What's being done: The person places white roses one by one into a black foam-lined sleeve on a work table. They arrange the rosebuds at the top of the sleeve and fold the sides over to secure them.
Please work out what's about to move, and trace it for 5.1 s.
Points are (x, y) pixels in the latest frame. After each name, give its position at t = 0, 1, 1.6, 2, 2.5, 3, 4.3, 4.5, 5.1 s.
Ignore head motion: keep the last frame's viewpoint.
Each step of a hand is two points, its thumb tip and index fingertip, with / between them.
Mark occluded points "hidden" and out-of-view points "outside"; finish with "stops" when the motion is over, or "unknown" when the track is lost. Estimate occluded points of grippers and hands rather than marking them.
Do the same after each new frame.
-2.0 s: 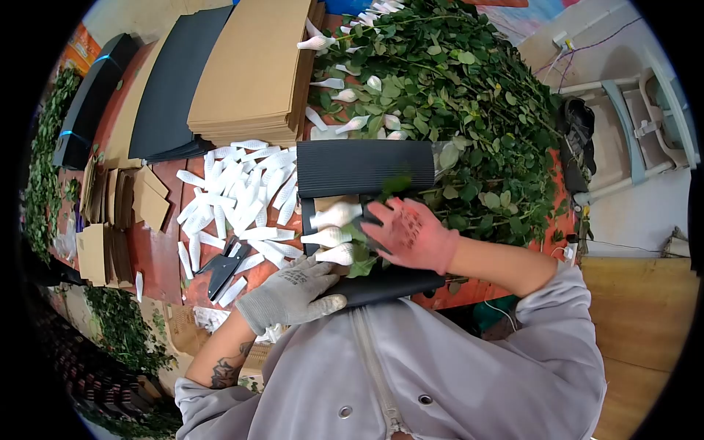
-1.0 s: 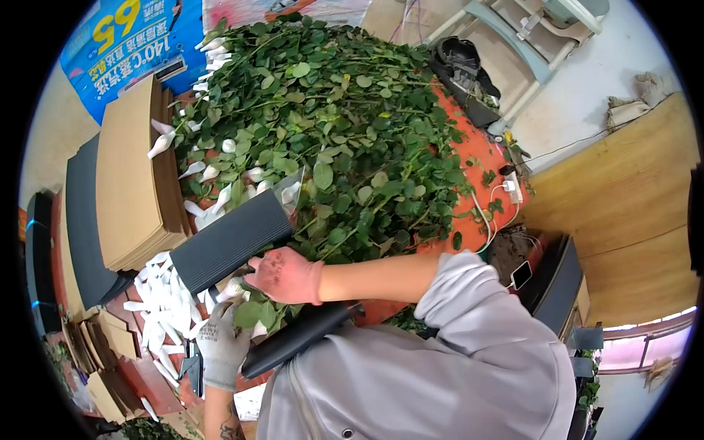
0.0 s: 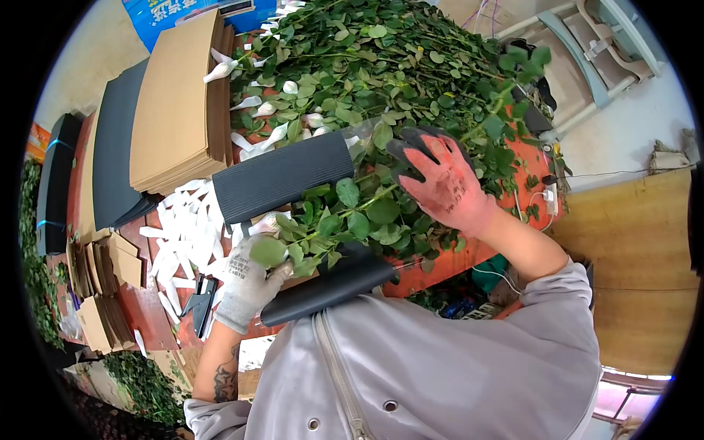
long-stemmed pale pink rose: (368, 202) (453, 172) (336, 271) (301, 270) stops
long-stemmed pale pink rose: (289, 253) (289, 253) (289, 253) (316, 222) (316, 228) (317, 275) (289, 250) (288, 245) (284, 251)
white mesh bud sleeve: hidden (406, 182) (303, 281) (286, 273) stops
white mesh bud sleeve: (279, 255) (279, 255) (279, 255) (283, 263) (289, 274) (295, 285) (271, 251) stops
left hand: (289, 269)/(285, 249) (290, 265)/(288, 254) (271, 271)/(276, 244) (291, 283)/(275, 247) (296, 283)/(281, 242) (274, 281)/(271, 254) (280, 284)/(275, 267) (280, 277)/(272, 265) (278, 287)/(273, 269)
right hand: (410, 188)/(406, 185) (484, 182)/(481, 164) (369, 248)/(374, 243) (355, 206)/(354, 198) (364, 210)/(362, 197) (393, 250)/(392, 238) (324, 258)/(323, 254) (322, 257)/(315, 248) (337, 308)/(328, 286)

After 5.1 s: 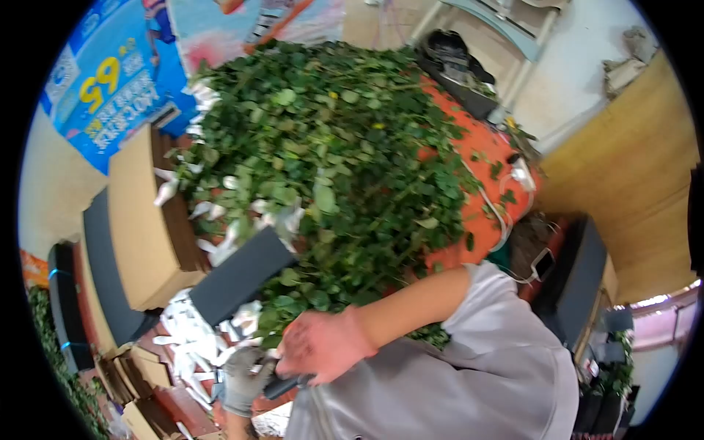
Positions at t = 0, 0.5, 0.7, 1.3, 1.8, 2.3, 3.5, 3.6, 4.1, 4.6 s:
long-stemmed pale pink rose: hidden hidden (242, 142) outside (521, 23) (495, 14) (559, 93) (560, 92) (545, 112) (504, 131)
white mesh bud sleeve: hidden hidden hidden outside outside outside (671, 109) (674, 111) (647, 166) (581, 198)
left hand: (271, 364)/(262, 351) (252, 364)/(246, 355) (241, 377)/(233, 364) (206, 373)/(198, 359) (230, 366)/(229, 358) (231, 368)/(228, 358) (321, 117)/(317, 111) (324, 112)/(320, 107) (329, 106)/(318, 105) (325, 93)/(317, 94)
right hand: (307, 377)/(293, 362) (234, 144)/(236, 144) (248, 155)/(245, 150) outside (528, 24)/(527, 24) (507, 7)/(510, 3) (629, 101)/(627, 93) (633, 102)/(632, 95) (578, 122)/(563, 98) (523, 167)/(518, 150)

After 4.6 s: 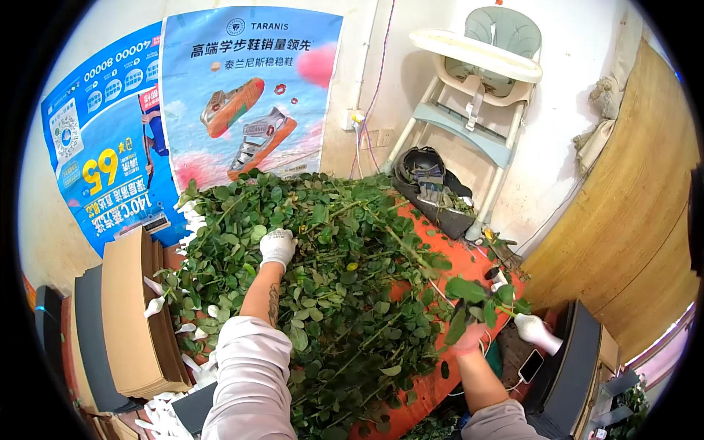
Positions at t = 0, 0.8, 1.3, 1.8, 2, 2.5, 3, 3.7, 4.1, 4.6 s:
long-stemmed pale pink rose: (456, 284) (483, 272) (458, 278) (569, 280) (446, 361) outside (279, 439) outside stops
white mesh bud sleeve: (537, 332) (595, 309) (556, 323) (677, 297) (431, 346) outside outside outside outside outside
left hand: (295, 241)/(288, 240) (295, 242)/(287, 240) (280, 222)/(272, 225) (291, 284)/(286, 272) outside outside outside outside outside outside
right hand: (474, 318)/(471, 300) (548, 300)/(549, 289) (506, 294)/(494, 278) (605, 295)/(615, 276) (477, 350)/(478, 335) outside (313, 434)/(311, 431) outside outside outside

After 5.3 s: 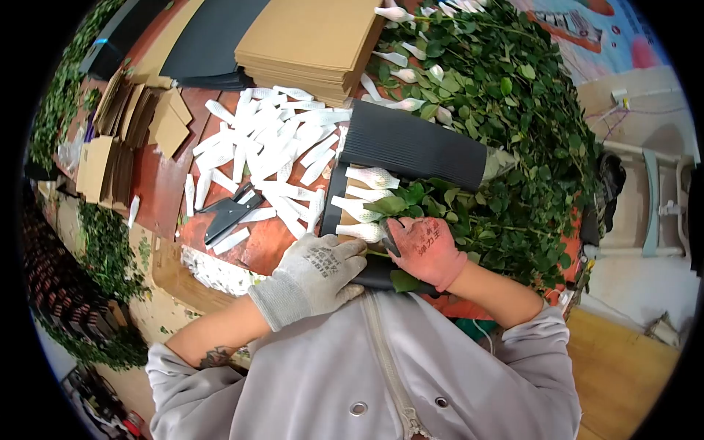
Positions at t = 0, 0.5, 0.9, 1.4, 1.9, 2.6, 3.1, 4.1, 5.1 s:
white mesh bud sleeve: (357, 209) (357, 209) (357, 209) (357, 209) (357, 209) (357, 209) (344, 205) hidden hidden
left hand: (357, 289)/(360, 258) (355, 287)/(357, 265) (326, 232)/(321, 227) (349, 255)/(358, 241) (347, 256)/(355, 240) (347, 257)/(350, 251) (323, 210)/(326, 204) (356, 254)/(359, 231) (337, 199)/(340, 183)
right hand: (391, 250)/(392, 222) (387, 251)/(383, 226) (386, 249)/(384, 221) (393, 257)/(384, 232) (391, 241)/(391, 218) (401, 216)/(389, 202) (397, 223)/(382, 203) (405, 225)/(407, 195) (392, 213)/(392, 197)

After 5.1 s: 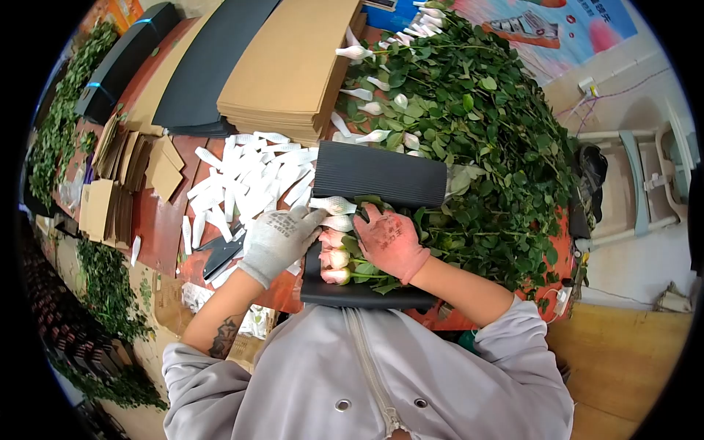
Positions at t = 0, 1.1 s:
left hand: (314, 229)/(317, 214) (253, 208)/(255, 186)

